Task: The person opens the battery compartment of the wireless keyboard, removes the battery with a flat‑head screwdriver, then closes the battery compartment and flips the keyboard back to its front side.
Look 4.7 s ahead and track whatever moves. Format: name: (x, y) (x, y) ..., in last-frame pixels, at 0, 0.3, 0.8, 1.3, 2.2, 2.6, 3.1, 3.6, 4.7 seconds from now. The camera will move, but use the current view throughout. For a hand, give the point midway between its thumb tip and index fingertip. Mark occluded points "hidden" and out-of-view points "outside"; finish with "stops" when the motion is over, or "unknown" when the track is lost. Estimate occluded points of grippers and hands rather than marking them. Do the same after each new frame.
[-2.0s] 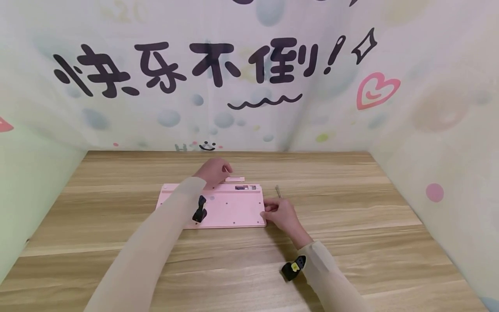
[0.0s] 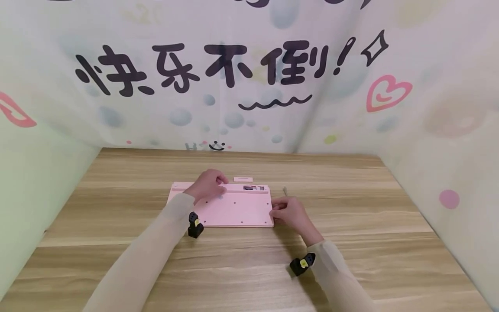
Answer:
yellow-handled flat-head screwdriver: (286, 193) (286, 193) (286, 193) (286, 193) (294, 210) (293, 210) (290, 202) (289, 189) (279, 184)
right hand: (269, 208) (275, 200) (290, 192) (294, 200) (290, 208) (290, 208) (287, 200) (285, 189) (279, 184)

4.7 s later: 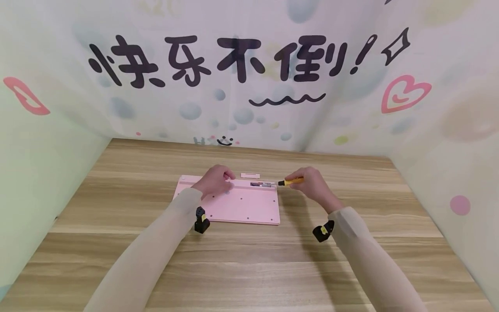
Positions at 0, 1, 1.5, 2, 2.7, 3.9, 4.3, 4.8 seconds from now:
yellow-handled flat-head screwdriver: (287, 183) (280, 173) (277, 173) (271, 173) (283, 174) (279, 174) (286, 179) (287, 185)
right hand: (287, 183) (282, 171) (279, 169) (272, 162) (282, 173) (281, 172) (286, 178) (287, 185)

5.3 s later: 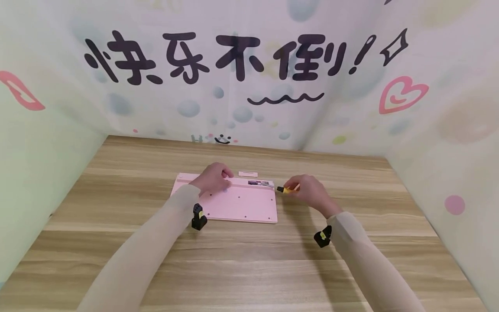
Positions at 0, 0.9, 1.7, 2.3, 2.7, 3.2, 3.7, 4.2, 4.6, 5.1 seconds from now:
yellow-handled flat-head screwdriver: (285, 190) (294, 197) (301, 203) (302, 206) (304, 206) (303, 207) (303, 207) (297, 186) stops
left hand: (231, 181) (251, 184) (256, 185) stops
right hand: (285, 192) (292, 199) (298, 203) (298, 204) (299, 205) (301, 205) (300, 204) (300, 198) (285, 197) (272, 198)

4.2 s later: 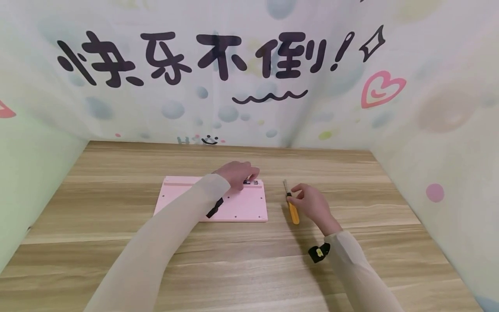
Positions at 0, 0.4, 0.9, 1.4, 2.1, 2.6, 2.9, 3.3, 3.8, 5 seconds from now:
small dark battery: (248, 182) (248, 182) (248, 182) (247, 182) (246, 180) (247, 177) (245, 175) (242, 171) (231, 168) (210, 170)
left hand: (245, 184) (244, 184) (244, 183) (244, 182) (247, 182) (250, 178) (249, 175) (243, 173) (233, 171) (212, 173)
right hand: (289, 195) (274, 194) (261, 196) stops

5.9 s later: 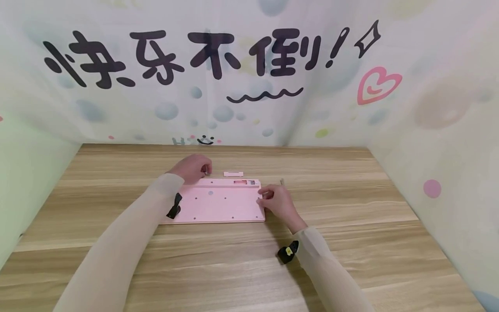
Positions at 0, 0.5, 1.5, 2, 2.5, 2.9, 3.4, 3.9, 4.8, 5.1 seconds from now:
right hand: (257, 198) (257, 198) (257, 198) (257, 199) (256, 191) (256, 179) (250, 172) (244, 167) (236, 168) (233, 169)

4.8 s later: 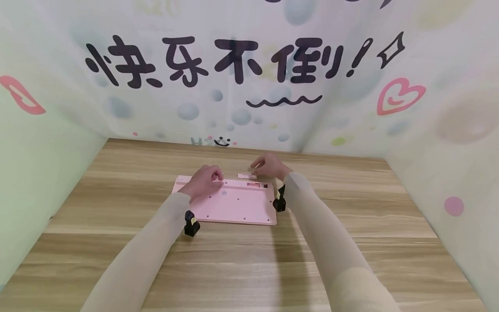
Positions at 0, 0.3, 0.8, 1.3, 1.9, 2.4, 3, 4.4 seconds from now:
small pink battery cover: (247, 176) (247, 176) (246, 175) (247, 174) (247, 175) (249, 174) (252, 173) (255, 183)
right hand: (251, 170) (248, 171) (246, 175) (246, 175) (247, 175) (249, 173) (252, 172) (256, 183)

